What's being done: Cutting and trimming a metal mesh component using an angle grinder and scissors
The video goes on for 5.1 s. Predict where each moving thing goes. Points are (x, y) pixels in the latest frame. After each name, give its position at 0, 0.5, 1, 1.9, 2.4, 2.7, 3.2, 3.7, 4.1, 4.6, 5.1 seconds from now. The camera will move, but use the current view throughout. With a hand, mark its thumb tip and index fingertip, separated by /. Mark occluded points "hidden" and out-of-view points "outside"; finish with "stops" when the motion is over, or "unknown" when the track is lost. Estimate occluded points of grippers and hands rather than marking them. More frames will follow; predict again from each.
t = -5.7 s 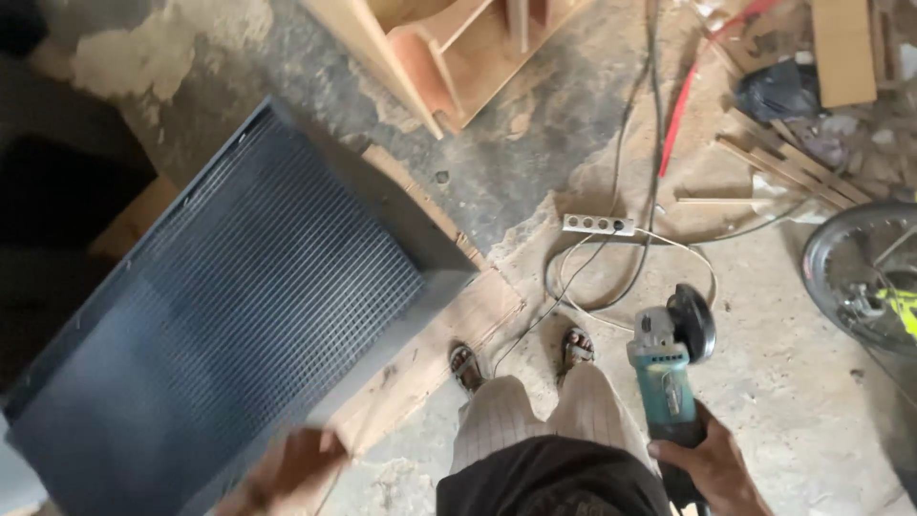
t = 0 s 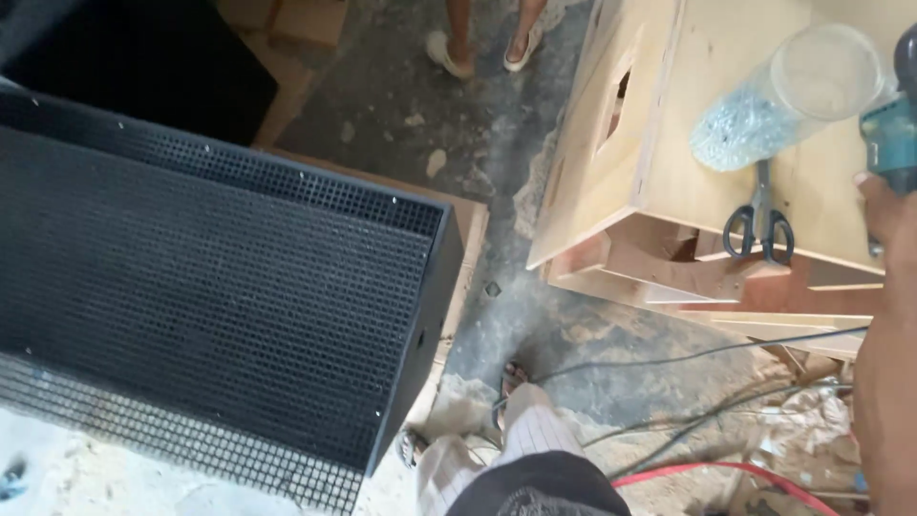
black-handled scissors: (759, 218) hidden hidden outside outside outside outside outside (422, 510) (397, 511) (366, 503)

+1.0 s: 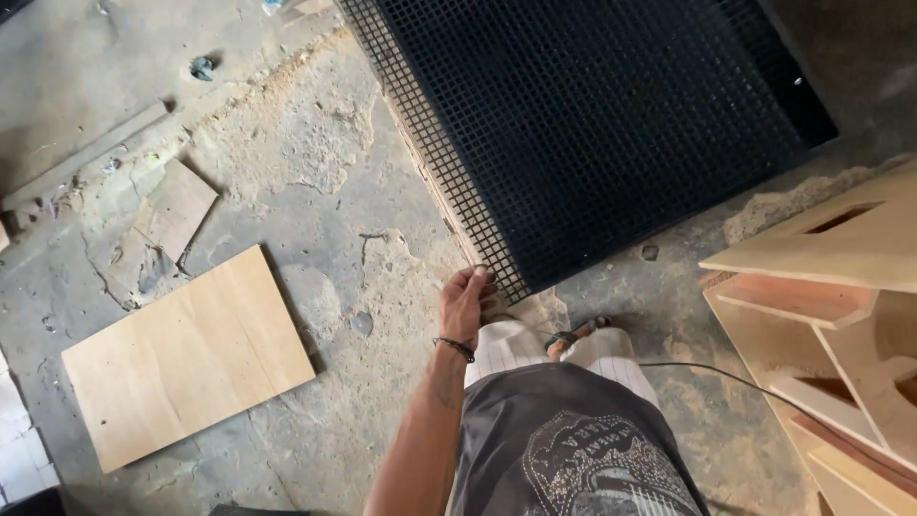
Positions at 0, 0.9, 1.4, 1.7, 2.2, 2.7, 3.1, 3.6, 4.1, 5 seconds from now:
black-handled scissors: hidden (537, 364) (538, 362) (537, 363) (534, 358) (531, 353) (533, 351) (526, 334) (513, 306) (509, 299)
left hand: (486, 271)/(485, 272) (493, 304)/(484, 295) (492, 304)/(483, 295) (491, 303)/(483, 295) (491, 306)/(484, 297) (484, 309)/(480, 299) (485, 310)/(480, 299) (443, 242)/(449, 246) (449, 224)/(454, 229) (448, 222)/(452, 230)

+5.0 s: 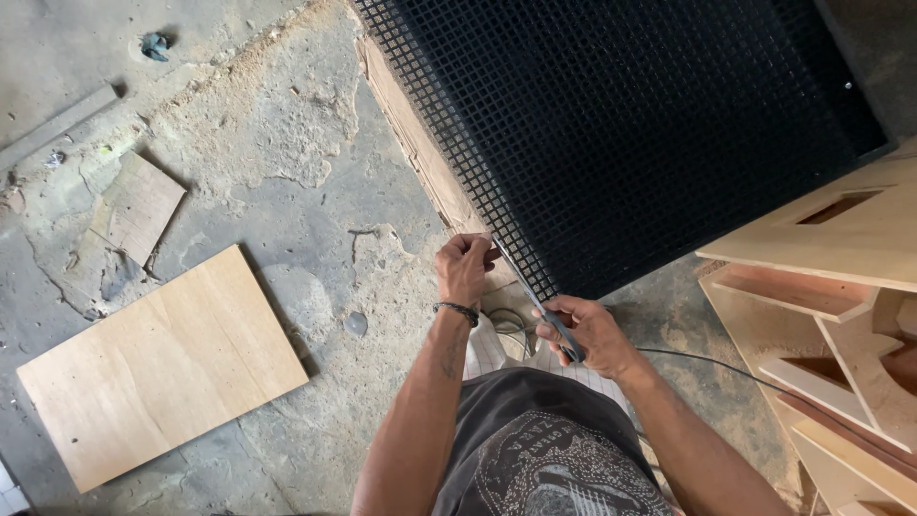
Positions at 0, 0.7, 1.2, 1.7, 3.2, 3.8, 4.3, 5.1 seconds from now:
black-handled scissors: (549, 315) (546, 315) (542, 301) (535, 294) (525, 275) (526, 271) (526, 270) (510, 252)
left hand: (486, 237)/(489, 245) (486, 237)/(489, 245) (488, 238)/(491, 245) (486, 238)/(489, 244) (479, 240)/(482, 247) (462, 215)/(465, 210) stops
right hand: (538, 329)/(538, 318) (536, 325)/(536, 321) (530, 307)/(532, 309) (523, 306)/(527, 301) (509, 285)/(516, 282) (514, 275)/(520, 286) (513, 274)/(520, 285) (491, 253)/(502, 260)

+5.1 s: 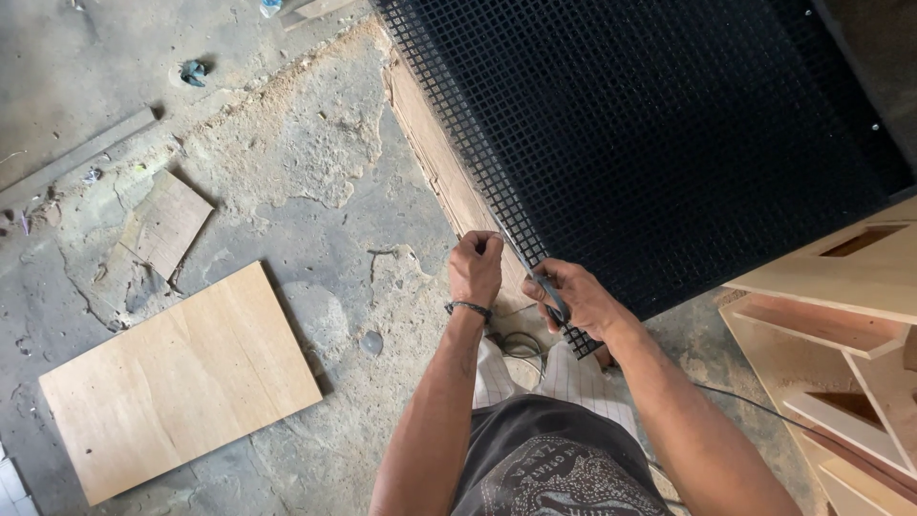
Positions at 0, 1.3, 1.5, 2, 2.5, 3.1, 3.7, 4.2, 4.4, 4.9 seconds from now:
black-handled scissors: (542, 284) (531, 262) (532, 261) (513, 253) (498, 227) (507, 226) (529, 254) (516, 232) (504, 212) (486, 191)
left hand: (495, 240)/(498, 242) (454, 271)/(460, 275) (438, 290)/(444, 294) (350, 397)/(353, 412) (334, 384)/(340, 397) (339, 303)/(346, 315) (438, 182)/(437, 182) (448, 169)/(452, 181) (443, 161)/(453, 177) (450, 159)/(460, 172)
right hand: (523, 284)/(533, 290) (514, 270)/(524, 272) (514, 271)/(524, 270) (503, 258)/(521, 277) (486, 233)/(502, 250) (492, 245)/(503, 243) (521, 267)/(524, 278) (503, 246)/(507, 245) (488, 215)/(493, 230) (469, 195)/(480, 206)

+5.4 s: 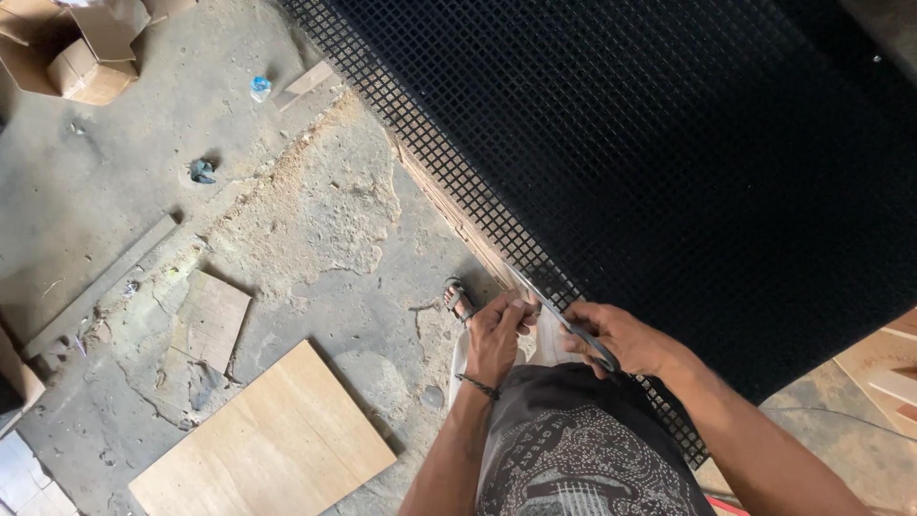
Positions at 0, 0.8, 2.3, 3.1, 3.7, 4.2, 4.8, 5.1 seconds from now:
black-handled scissors: (573, 327) (545, 297) (530, 277) (527, 275) (524, 268) (516, 262) (498, 240) (507, 249)
left hand: (520, 301)/(533, 312) (502, 306)/(517, 318) (447, 304)/(444, 296) (459, 215)/(465, 219) (457, 216)/(463, 224) (450, 216)/(458, 223) (449, 215)/(457, 221) (435, 226)/(443, 230)
right hand: (563, 342)/(567, 337) (530, 310)/(540, 311) (507, 286)/(517, 296) (503, 280)/(519, 288) (503, 284)/(518, 281) (494, 270)/(509, 275) (476, 248)/(491, 249) (484, 249)/(497, 260)

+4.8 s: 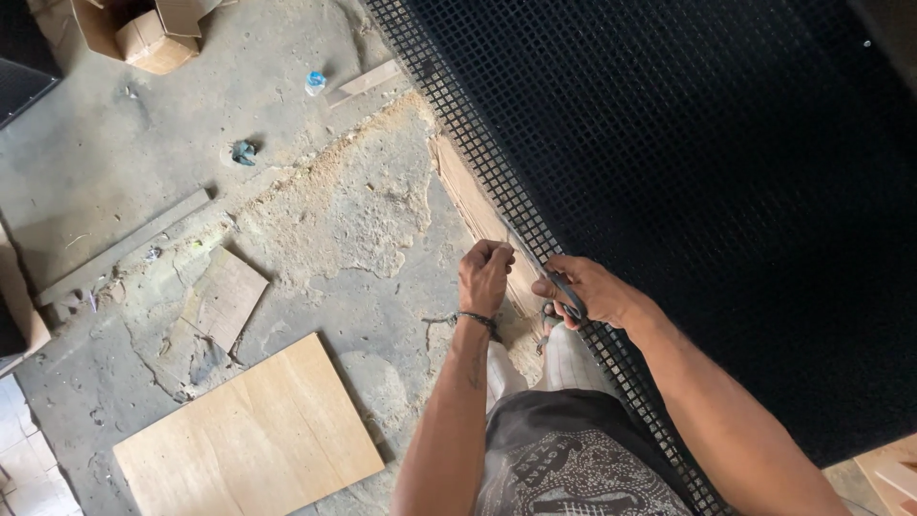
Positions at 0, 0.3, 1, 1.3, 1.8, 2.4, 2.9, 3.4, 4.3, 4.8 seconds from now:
black-handled scissors: (555, 281) (561, 291) (550, 278) (546, 268) (543, 263) (530, 240) (524, 235) (525, 233) (506, 208) (507, 210)
left hand: (506, 247)/(512, 253) (489, 255)/(495, 259) (487, 211)/(491, 211) (487, 211)/(491, 218) (480, 209)/(486, 217) (477, 207)/(483, 214) (478, 210)/(484, 215) (467, 212)/(475, 217) (464, 216)/(468, 222) (454, 213)/(458, 221)
right hand: (533, 286)/(544, 288) (540, 288)/(548, 299) (530, 282)/(535, 289) (524, 272)/(534, 278) (522, 273)/(533, 273) (508, 245)/(522, 253) (504, 243)/(516, 244) (507, 233)/(512, 244) (486, 216)/(496, 217) (492, 212)/(497, 222)

